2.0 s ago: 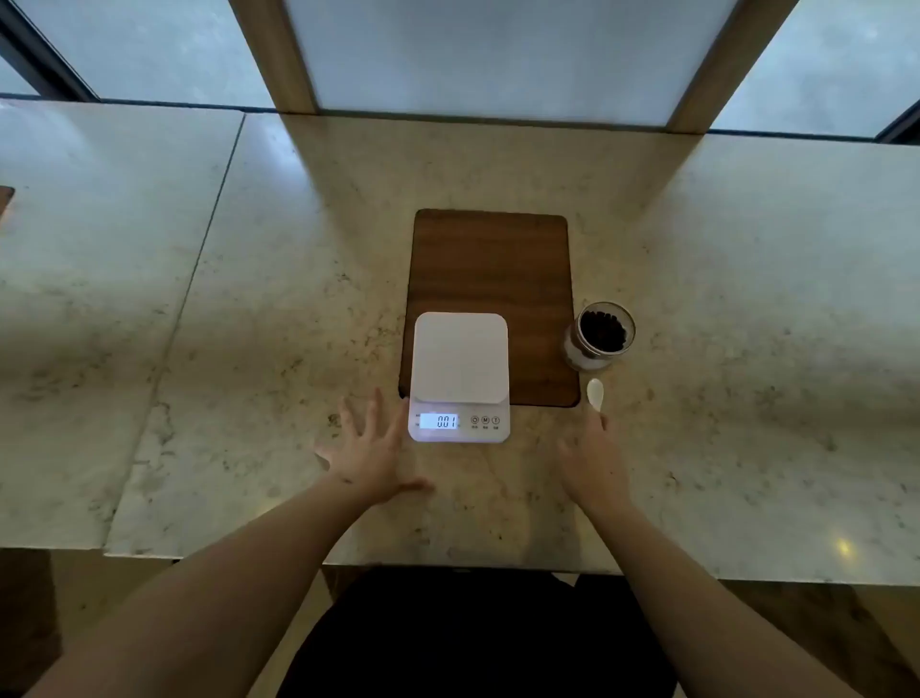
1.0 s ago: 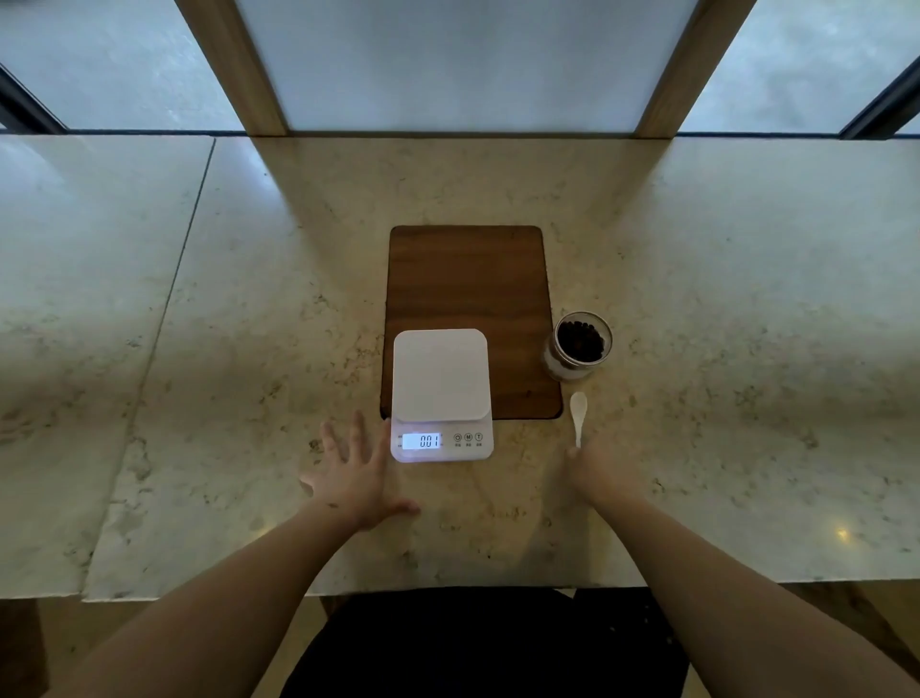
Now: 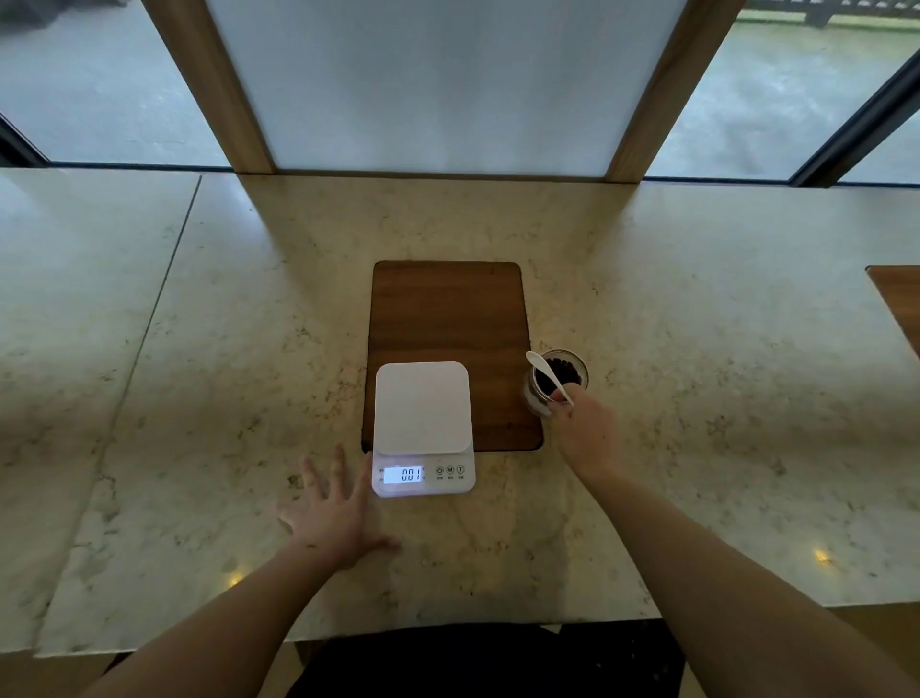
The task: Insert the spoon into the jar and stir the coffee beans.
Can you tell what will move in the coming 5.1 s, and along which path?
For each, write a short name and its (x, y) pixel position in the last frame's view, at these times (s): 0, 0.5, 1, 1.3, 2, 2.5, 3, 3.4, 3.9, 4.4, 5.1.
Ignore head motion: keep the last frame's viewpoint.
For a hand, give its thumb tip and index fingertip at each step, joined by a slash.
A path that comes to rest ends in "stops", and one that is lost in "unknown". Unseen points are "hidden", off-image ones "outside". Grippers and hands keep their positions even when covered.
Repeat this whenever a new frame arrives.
white plastic spoon: (548, 373) (538, 392) (568, 394) (579, 402) (576, 392) (572, 394) (564, 412) stops
glass jar of coffee beans: (555, 381) (547, 404) stops
right hand: (560, 401)/(553, 404) (544, 419)/(541, 422) (600, 409)/(597, 417) (604, 398)/(600, 405) (602, 396)/(601, 419) (594, 400)/(596, 423) (587, 420)/(581, 438) (577, 425)/(567, 439) (580, 431)/(558, 437) stops

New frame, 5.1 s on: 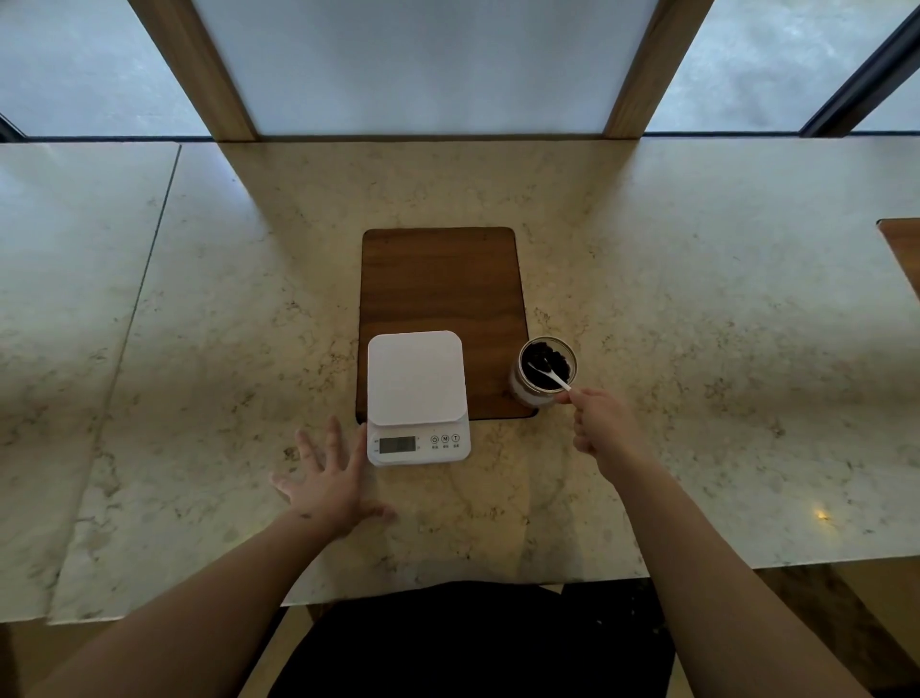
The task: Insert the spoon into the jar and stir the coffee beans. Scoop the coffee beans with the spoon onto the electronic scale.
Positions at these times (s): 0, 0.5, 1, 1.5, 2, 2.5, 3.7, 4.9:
white plastic spoon: (553, 377) (555, 377) (561, 379) (560, 386) (558, 386) (553, 388) (560, 384) (490, 356)
scooped coffee beans: hidden hidden hidden hidden hidden hidden (542, 371) (474, 345)
right hand: (575, 396)/(555, 402) (579, 397)/(559, 403) (589, 392)/(586, 412) (585, 391)/(565, 404) (584, 394)/(564, 406) (579, 405)/(558, 412) (585, 402)/(565, 407) (524, 373)/(505, 383)

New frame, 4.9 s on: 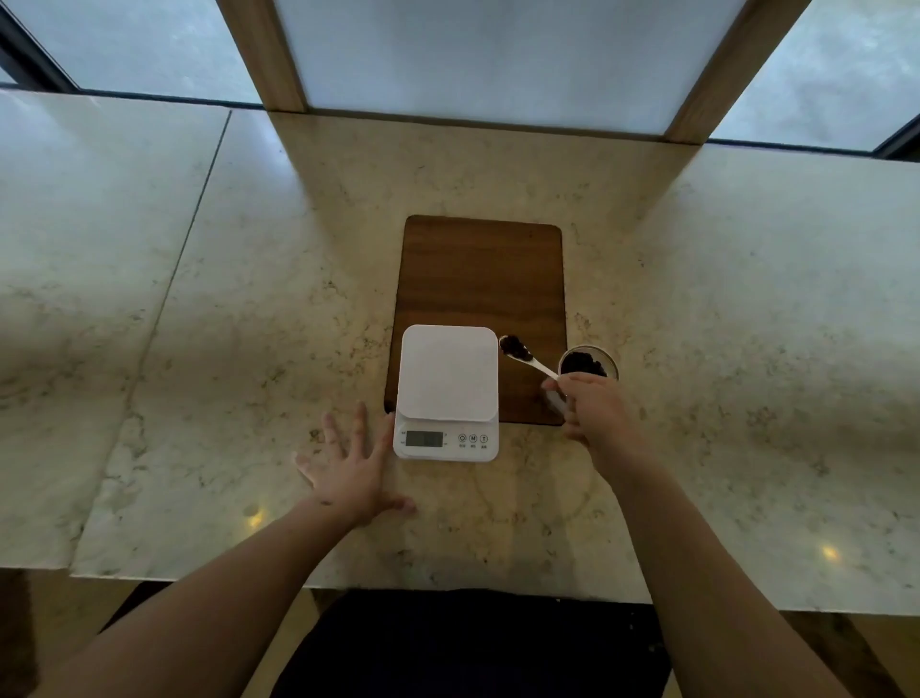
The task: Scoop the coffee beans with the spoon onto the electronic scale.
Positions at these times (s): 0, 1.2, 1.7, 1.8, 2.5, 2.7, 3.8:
white plastic spoon: (530, 360) (471, 369) (475, 361) (475, 361) (489, 363) (513, 367) (606, 367)
scooped coffee beans: (515, 347) (455, 363) stops
right hand: (564, 382)/(543, 390) (504, 382)/(485, 389) (508, 376)/(507, 401) (510, 375)/(508, 400) (523, 382)/(508, 395) (545, 389)/(524, 390) (636, 380)/(626, 401)

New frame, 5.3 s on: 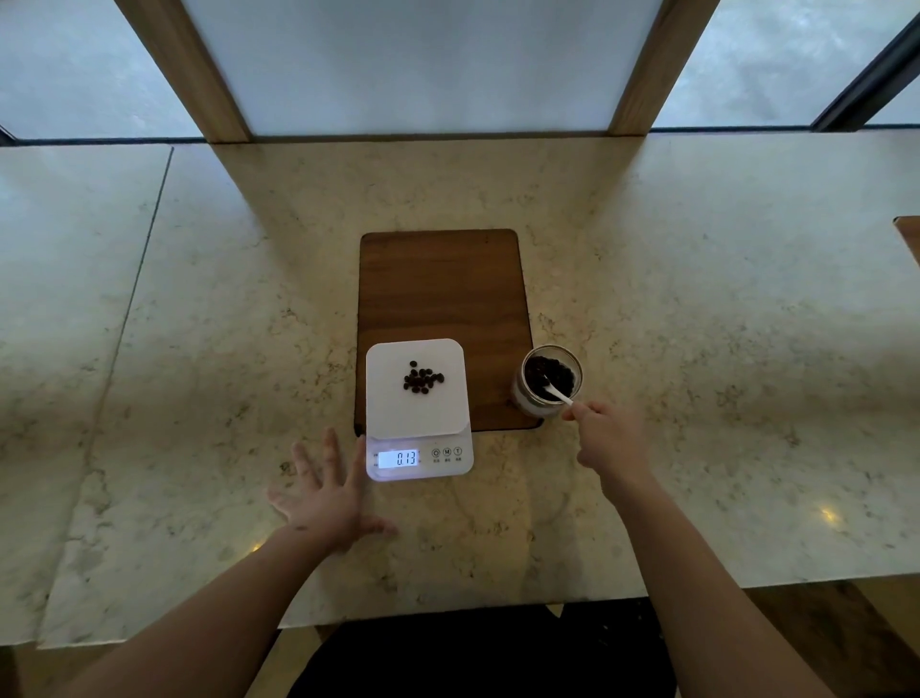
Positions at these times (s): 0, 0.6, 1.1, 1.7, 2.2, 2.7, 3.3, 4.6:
right hand: (578, 407)/(562, 419) (571, 418)/(553, 422) (566, 420)/(552, 422) (568, 418)/(552, 422) (572, 416)/(552, 423) (586, 400)/(580, 427) (570, 416)/(554, 420) (574, 414)/(555, 421)

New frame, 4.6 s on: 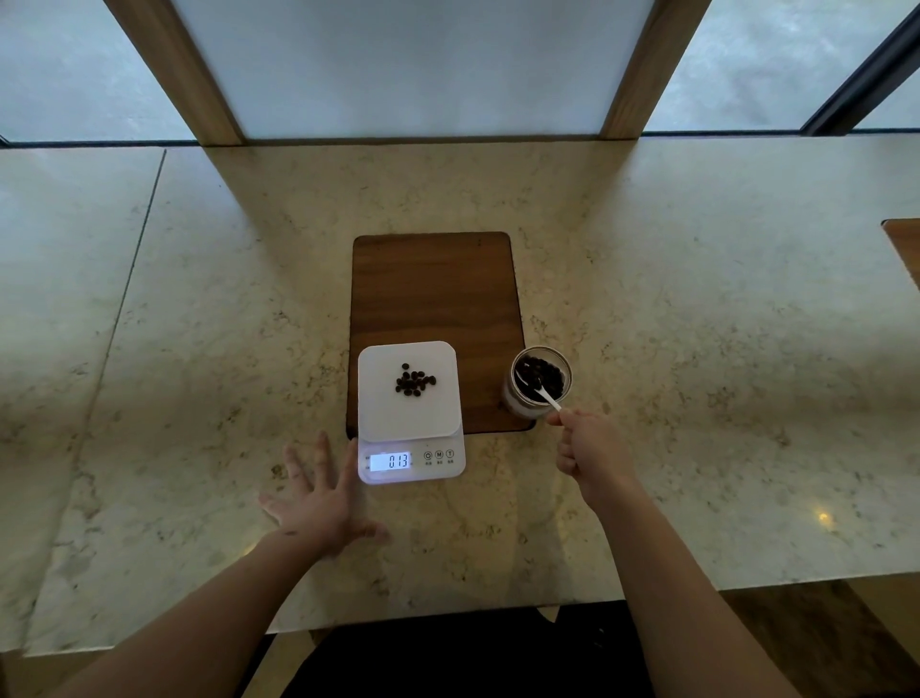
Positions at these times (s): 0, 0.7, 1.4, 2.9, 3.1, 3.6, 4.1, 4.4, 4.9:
white plastic spoon: (543, 393) (547, 393) (547, 390) (469, 389) (460, 390) (443, 396) (434, 392) (431, 391) (451, 387)
right hand: (566, 416)/(547, 423) (570, 419)/(551, 425) (572, 413)/(552, 422) (500, 413)/(482, 423) (491, 413)/(474, 424) (474, 413)/(457, 427) (465, 408)/(447, 422) (461, 407)/(444, 421) (483, 405)/(465, 420)

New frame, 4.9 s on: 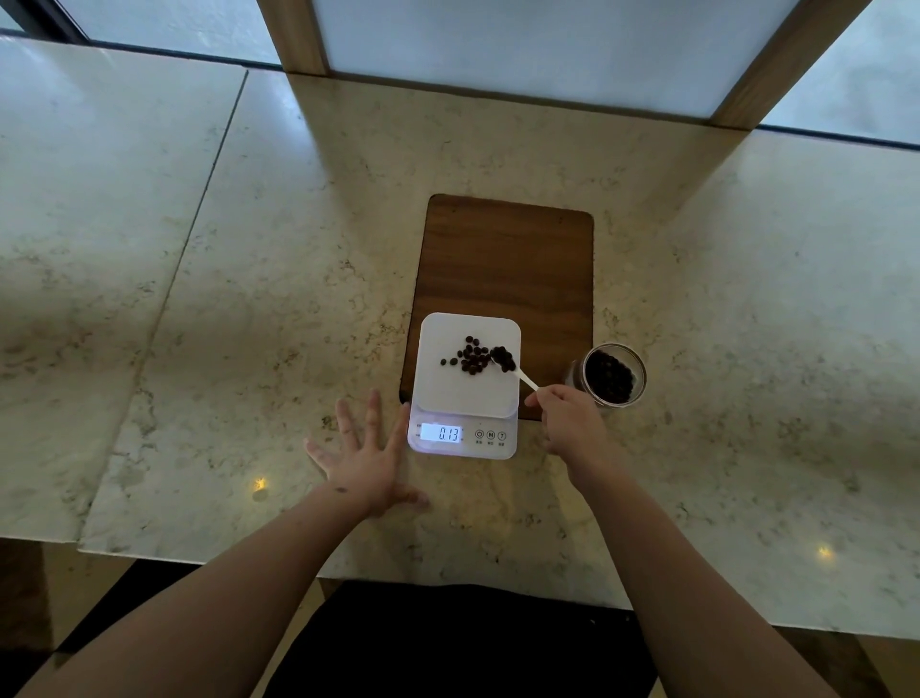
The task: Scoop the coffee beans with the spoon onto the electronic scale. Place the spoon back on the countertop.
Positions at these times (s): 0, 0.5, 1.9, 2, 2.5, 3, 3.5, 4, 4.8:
white plastic spoon: (516, 370) (513, 362) (497, 327) (496, 333) (527, 364) (518, 388) (523, 384) (558, 437) (596, 447)
right hand: (546, 395)/(525, 407) (539, 383)/(520, 394) (525, 365)/(525, 365) (523, 373)/(525, 371) (533, 400)/(531, 412) (509, 424)/(503, 432) (516, 421)/(507, 434) (560, 481)/(550, 502) (595, 485)/(593, 493)

